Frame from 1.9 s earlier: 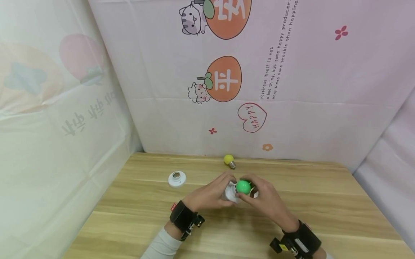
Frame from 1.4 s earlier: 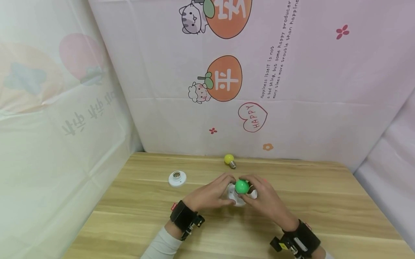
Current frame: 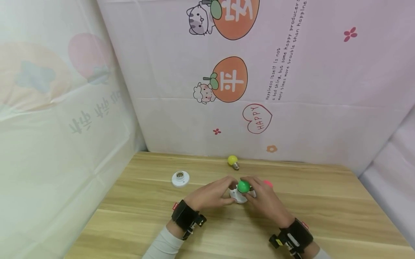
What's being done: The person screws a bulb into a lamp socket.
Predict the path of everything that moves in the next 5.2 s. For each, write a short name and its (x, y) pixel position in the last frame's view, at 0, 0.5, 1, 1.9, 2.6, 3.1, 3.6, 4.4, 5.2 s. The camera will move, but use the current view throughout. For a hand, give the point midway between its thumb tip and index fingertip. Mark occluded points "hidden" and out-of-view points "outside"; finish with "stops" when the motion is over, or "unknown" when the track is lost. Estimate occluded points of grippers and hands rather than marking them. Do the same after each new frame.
right hand: (246, 187) (245, 185) (245, 185) (245, 182) (239, 170) (240, 165) (238, 161) (237, 158) (234, 158)

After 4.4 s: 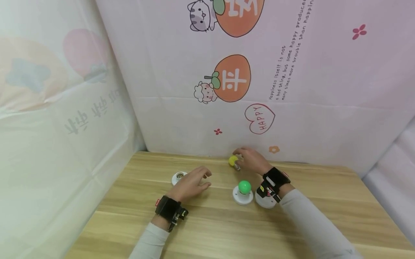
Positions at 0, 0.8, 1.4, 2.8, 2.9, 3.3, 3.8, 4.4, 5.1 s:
yellow light bulb: (233, 160) (233, 161) (234, 161) (236, 163) (236, 163) (237, 162) (239, 162) (242, 165) (244, 168)
white round lamp socket: (179, 178) (179, 178) hidden (187, 179) (187, 179) (188, 179) (191, 180) (194, 181) (197, 181)
left hand: (215, 180) (210, 179) (201, 176) (193, 179) (193, 179) (194, 179) (197, 179) (199, 180) (204, 181)
right hand: (239, 159) (236, 159) (236, 161) (239, 163) (239, 163) (239, 162) (241, 162) (244, 165) (247, 168)

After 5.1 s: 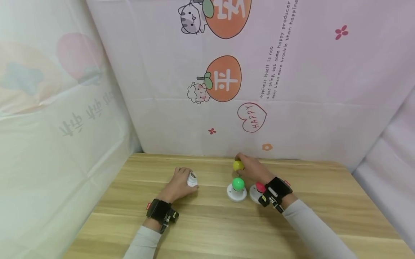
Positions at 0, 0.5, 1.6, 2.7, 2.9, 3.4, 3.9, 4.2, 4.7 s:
yellow light bulb: (238, 165) (240, 165) (245, 168) (245, 169) (247, 168) (244, 170) (239, 173) (236, 174) (233, 176)
white round lamp socket: (192, 179) (195, 180) (202, 180) (210, 178) (212, 178) (214, 179) (216, 180) (217, 181) (218, 182)
left hand: (199, 180) (204, 180) (211, 181) (219, 179) (221, 179) (223, 182) (225, 182) (226, 183) (228, 184)
right hand: (240, 166) (242, 166) (245, 169) (246, 169) (248, 169) (245, 171) (241, 173) (238, 175) (237, 177)

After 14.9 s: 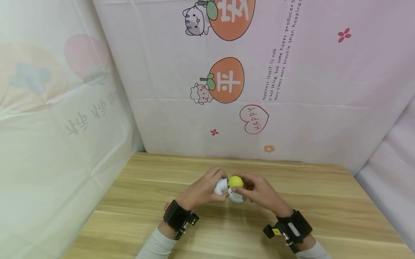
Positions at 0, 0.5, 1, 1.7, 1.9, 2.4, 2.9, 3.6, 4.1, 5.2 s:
yellow light bulb: (236, 183) (236, 183) (236, 182) (235, 183) (236, 183) (237, 184) (237, 185) (233, 182) (228, 184) (220, 180)

